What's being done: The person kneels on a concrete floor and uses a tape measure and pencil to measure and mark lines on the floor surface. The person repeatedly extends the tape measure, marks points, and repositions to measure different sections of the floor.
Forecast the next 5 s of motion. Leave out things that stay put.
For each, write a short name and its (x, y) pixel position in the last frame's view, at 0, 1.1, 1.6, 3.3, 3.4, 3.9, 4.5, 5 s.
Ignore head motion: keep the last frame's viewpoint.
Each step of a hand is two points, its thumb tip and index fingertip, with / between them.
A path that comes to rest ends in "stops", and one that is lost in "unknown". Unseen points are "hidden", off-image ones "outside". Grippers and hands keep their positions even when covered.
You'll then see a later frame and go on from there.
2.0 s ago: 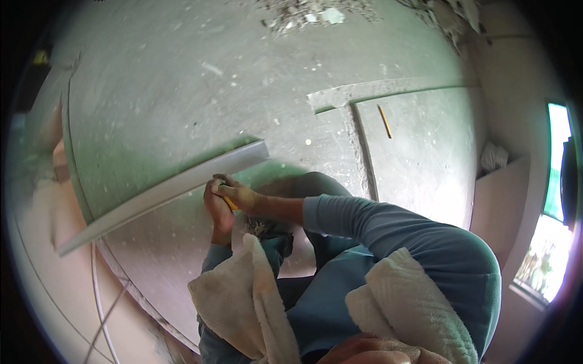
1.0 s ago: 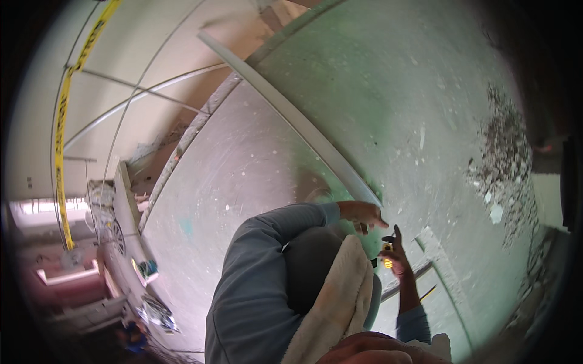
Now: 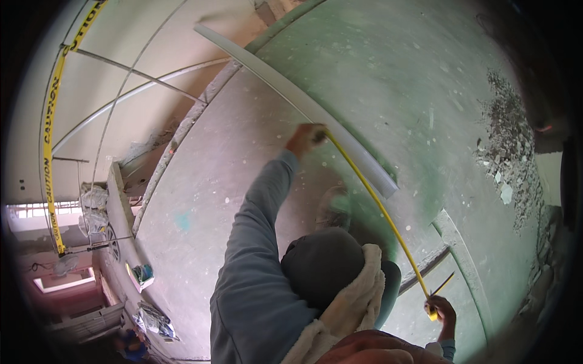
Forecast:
yellow tape measure: (433, 312) (424, 290) (430, 283) (431, 276) (432, 277) (426, 272) (424, 268) (402, 241)
left hand: (326, 134)/(327, 131) (335, 140)/(341, 144) (340, 142)/(348, 148) (329, 141)/(318, 133) (331, 145)/(322, 137) (331, 141)/(322, 133) (329, 143)/(318, 134) (337, 154)/(327, 140)
right hand: (429, 300)/(428, 302) (423, 277)/(425, 278) (429, 269)/(429, 271) (428, 268)/(427, 267) (428, 268)/(427, 267) (423, 264)/(422, 262) (421, 259)/(421, 259) (401, 226)/(399, 227)

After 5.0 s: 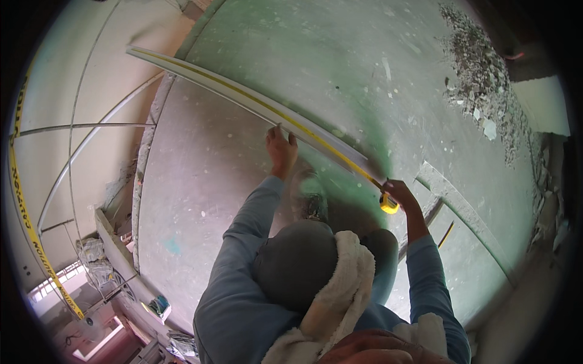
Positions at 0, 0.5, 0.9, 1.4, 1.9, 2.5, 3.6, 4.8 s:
yellow tape measure: (389, 204) (375, 189) (375, 187) (418, 230) (413, 220) (399, 208) (392, 202) (387, 197)
left hand: (295, 135)/(280, 123) (324, 145)/(303, 125) (322, 144)/(301, 123) (321, 145)/(300, 123) (317, 137)/(296, 116) (297, 132)/(287, 129) (301, 133)/(290, 126) (295, 135)/(280, 130)
right hand: (384, 189)/(382, 190) (370, 174)/(369, 176) (368, 173)/(368, 175) (413, 219)/(414, 219) (409, 208)/(410, 210) (395, 194)/(393, 197) (387, 190)/(385, 192) (381, 187)/(380, 186)

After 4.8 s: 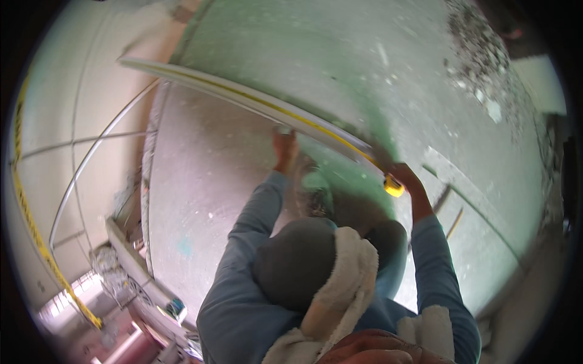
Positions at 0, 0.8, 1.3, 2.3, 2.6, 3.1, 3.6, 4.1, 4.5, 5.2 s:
yellow tape measure: (394, 186) (387, 184) (387, 182) (386, 181) (396, 188) (447, 220) (436, 215) stops
left hand: (295, 129)/(280, 126) (348, 167)/(344, 143) (348, 167)/(345, 142) (347, 167)/(345, 141) (345, 167)/(343, 141) (342, 167)/(341, 139) (341, 169)/(339, 138) (339, 169)/(337, 137) stops
right hand: (387, 176)/(386, 175) (385, 175)/(380, 171) (384, 172)/(381, 171) (381, 170)/(379, 169) (393, 180)/(390, 177) (443, 208)/(444, 208) (436, 205)/(440, 203) (438, 203)/(441, 202) stops

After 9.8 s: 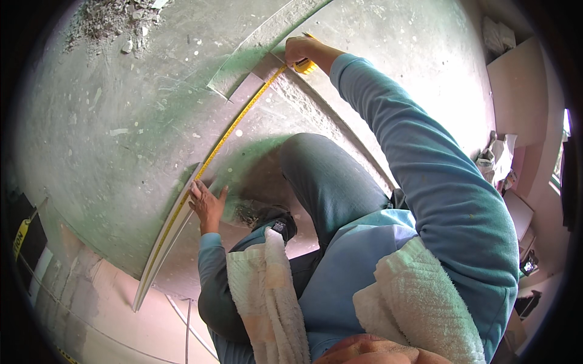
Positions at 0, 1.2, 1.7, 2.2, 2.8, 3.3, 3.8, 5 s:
yellow tape measure: (305, 66) (303, 68) (302, 68) (303, 69) (300, 73) (295, 69) (291, 74) (287, 85)
right hand: (289, 65)/(295, 57) (284, 70)/(289, 56) (285, 70)/(287, 56) (284, 70)/(289, 57) (284, 70)/(289, 61) (283, 75)/(285, 54) (283, 73)/(287, 62) (321, 52)/(325, 47)

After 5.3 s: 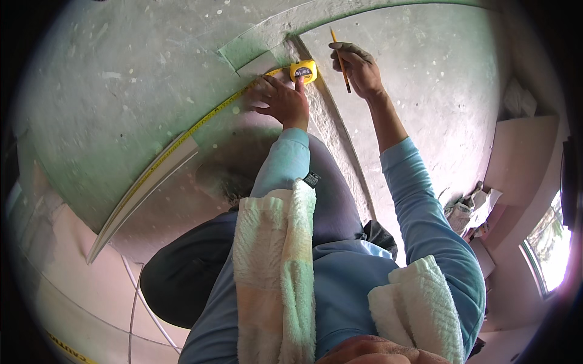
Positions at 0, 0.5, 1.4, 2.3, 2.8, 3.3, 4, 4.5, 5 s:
yellow pencil: (341, 60) (327, 62) (310, 67) stops
right hand: (341, 55)/(332, 43) (306, 62)/(304, 62) (297, 74)/(298, 73) stops

